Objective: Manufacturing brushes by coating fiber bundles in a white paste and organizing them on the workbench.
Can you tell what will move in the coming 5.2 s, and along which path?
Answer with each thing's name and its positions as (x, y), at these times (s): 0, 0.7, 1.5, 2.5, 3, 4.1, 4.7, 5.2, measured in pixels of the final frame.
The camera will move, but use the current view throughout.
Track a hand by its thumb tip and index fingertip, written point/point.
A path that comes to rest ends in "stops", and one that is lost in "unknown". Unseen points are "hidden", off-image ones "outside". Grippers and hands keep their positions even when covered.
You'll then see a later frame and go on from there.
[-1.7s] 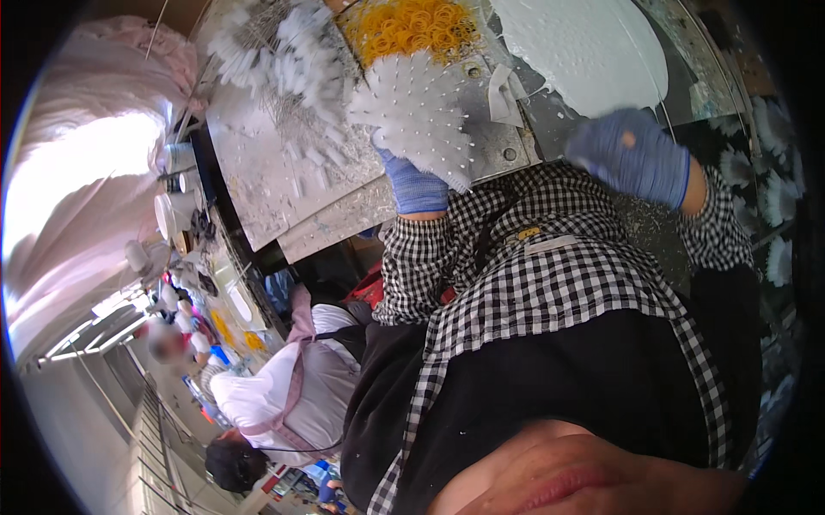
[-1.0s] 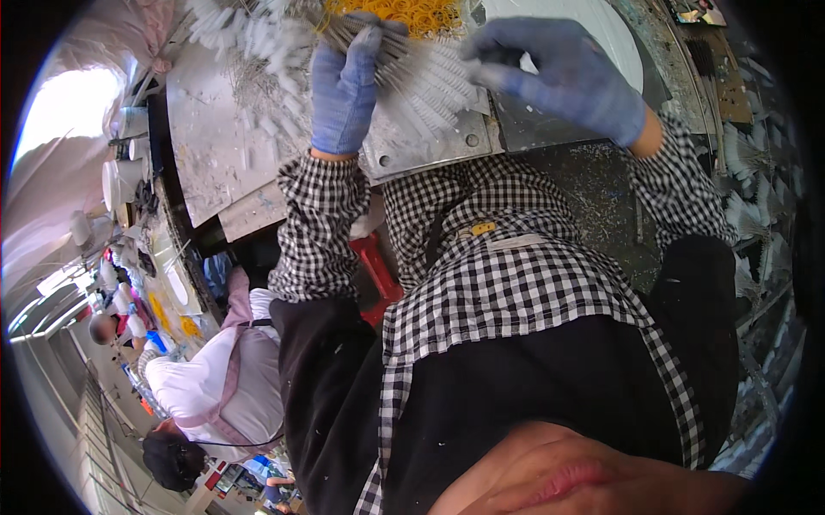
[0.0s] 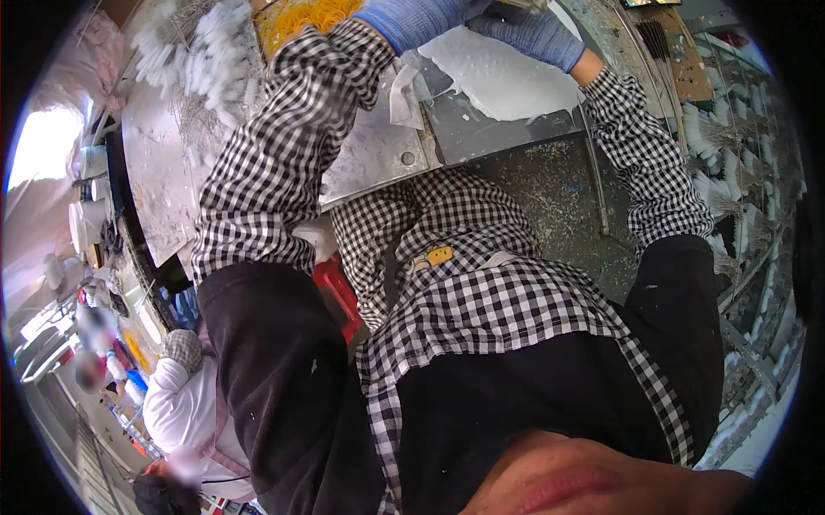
banded bundle of white wire brushes: (509, 5) (532, 20) (538, 23) (390, 23) (398, 20) outside (329, 127) (328, 138)
left hand: outside (502, 16)/(512, 8) (491, 14)/(501, 1) outside outside outside (379, 138)/(380, 129) (347, 150)/(354, 131)
right hand: (479, 26)/(468, 5) (496, 44)/(486, 30) (482, 35)/(468, 20) (436, 10)/outside (429, 11)/outside (469, 37)/(477, 23) (490, 121)/(491, 109) (473, 133)/(469, 123)

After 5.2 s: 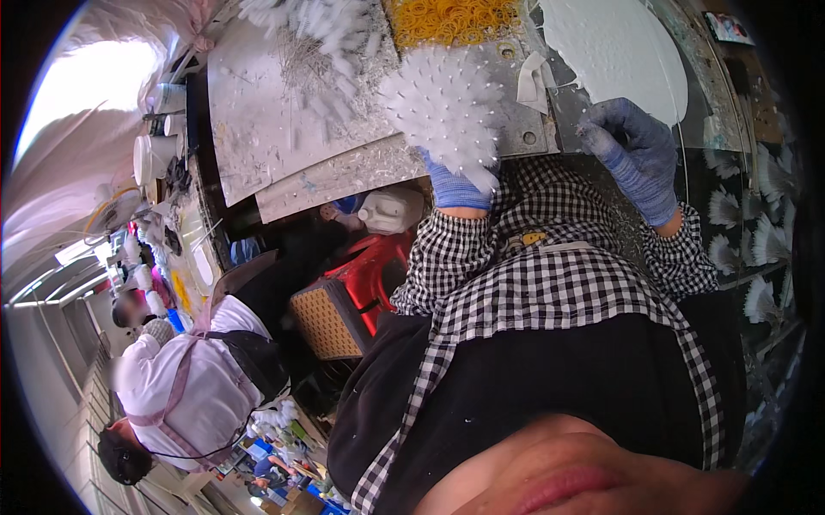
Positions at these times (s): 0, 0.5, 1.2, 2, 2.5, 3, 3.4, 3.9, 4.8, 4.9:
banded bundle of white wire brushes: (442, 109) (410, 111) (422, 115) (519, 57) (525, 45) (530, 34) (534, 26) (541, 34) stops
left hand: (458, 125)/(467, 109) (369, 133)/(392, 96) (346, 94)/(380, 71) outside (598, 30)/(617, 19) (592, 23)/(608, 9) outside outside outside outside
right hand: (586, 132)/(582, 122) (573, 138)/(573, 131) (565, 137)/(563, 125) (538, 58)/(537, 38) (581, 49)/(579, 31) (583, 47)/(578, 26) (579, 19)/(593, 3) (585, 16)/outside (573, 8)/(575, 2) (576, 14)/(578, 5)

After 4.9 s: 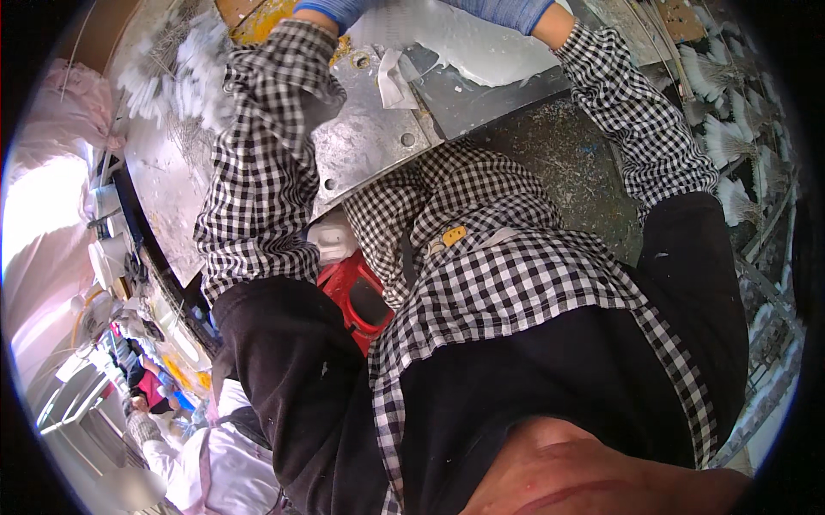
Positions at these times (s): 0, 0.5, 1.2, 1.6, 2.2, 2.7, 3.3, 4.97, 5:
banded bundle of white wire brushes: (393, 18) hidden hidden hidden (441, 5) (415, 85) (51, 161) (80, 139) (80, 139)
left hand: outside outside outside outside (441, 4)/outside (318, 69)/(378, 34) unknown
right hand: outside (446, 9)/outside (445, 16)/(432, 5) (447, 10)/outside (458, 26)/(451, 12) outside unknown

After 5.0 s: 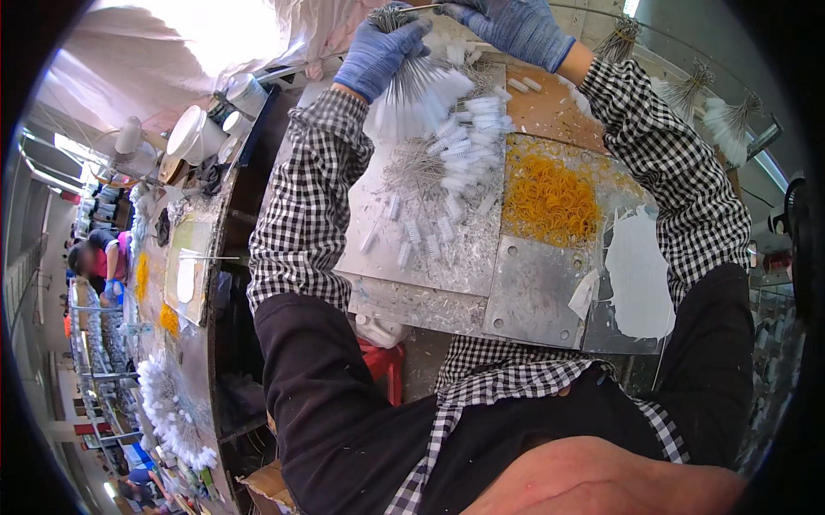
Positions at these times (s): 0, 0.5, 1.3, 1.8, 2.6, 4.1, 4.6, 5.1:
banded bundle of white wire brushes: (412, 80) (431, 78) (501, 51) (503, 64) stops
bunch of loose white wire brushes: (438, 170) (438, 170) (438, 170) (438, 170) (438, 170) (430, 192) (436, 200) (432, 204)
left hand: (420, 26)/(415, 26) (440, 16)/(438, 21) (509, 4)/(501, 3) (498, 16)/(490, 13) (436, 62)/(429, 45) (411, 182)/(418, 181) (398, 172)/(422, 166) (386, 172)/(405, 168)
right hand: (447, 10)/(446, 4) (445, 5)/(443, 0) outside (672, 128)/(669, 108) (625, 233)/(625, 219) (423, 158)/(430, 145) (408, 190)/(411, 167) (408, 166)/(403, 162)

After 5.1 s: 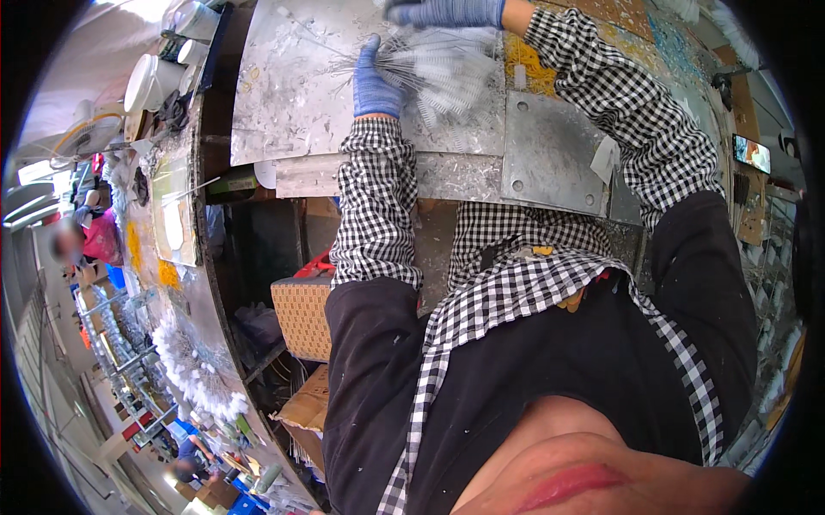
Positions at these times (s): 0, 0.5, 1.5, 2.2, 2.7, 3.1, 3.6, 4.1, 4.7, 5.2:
bunch of loose white wire brushes: (432, 71) (396, 90) (499, 94) (606, 183) (598, 187) (628, 184) (596, 177) (591, 179) (569, 138) (546, 103)
left hand: (372, 39)/(394, 35) (328, 84)/(337, 76) (402, 32)/(423, 26) (586, 144)/(587, 139) (578, 163)/(577, 153) (589, 150)/(588, 134) (568, 140)/(564, 139) (561, 152)/(561, 146) (451, 98)/(457, 79) (512, 79)/(508, 55)
right hand: (400, 22)/(393, 22) (408, 48)/(411, 40) (473, 47)/(446, 34) (629, 143)/(588, 141) (538, 65)/(510, 66) (511, 17)/(504, 21) outside outside (463, 37)/(472, 33) (471, 79)/(450, 34)

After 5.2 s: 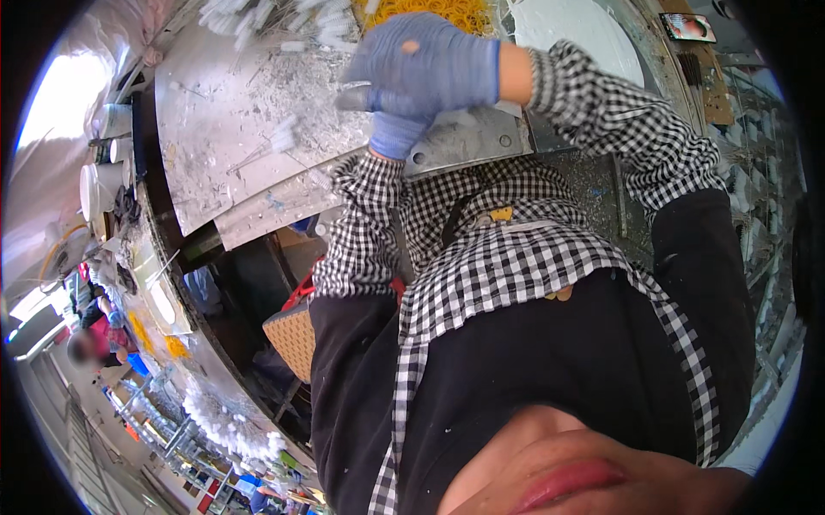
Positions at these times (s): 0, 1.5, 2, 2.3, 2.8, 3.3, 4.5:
bunch of loose white wire brushes: (445, 118) (457, 123) (434, 109) (429, 92) hidden hidden (448, 133)
left hand: (410, 83)/(402, 49) (469, 75)/(451, 49) (450, 68)/(415, 27) (379, 14)/(317, 7) (413, 54)/(429, 34) (435, 48)/(449, 28) (464, 64)/(474, 53)
right hand: (349, 122)/(313, 72) (390, 105)/(350, 47) (365, 125)/(303, 12) (419, 135)/(355, 84) (396, 94)/(386, 64) (406, 97)/(398, 70) (416, 104)/(421, 81)

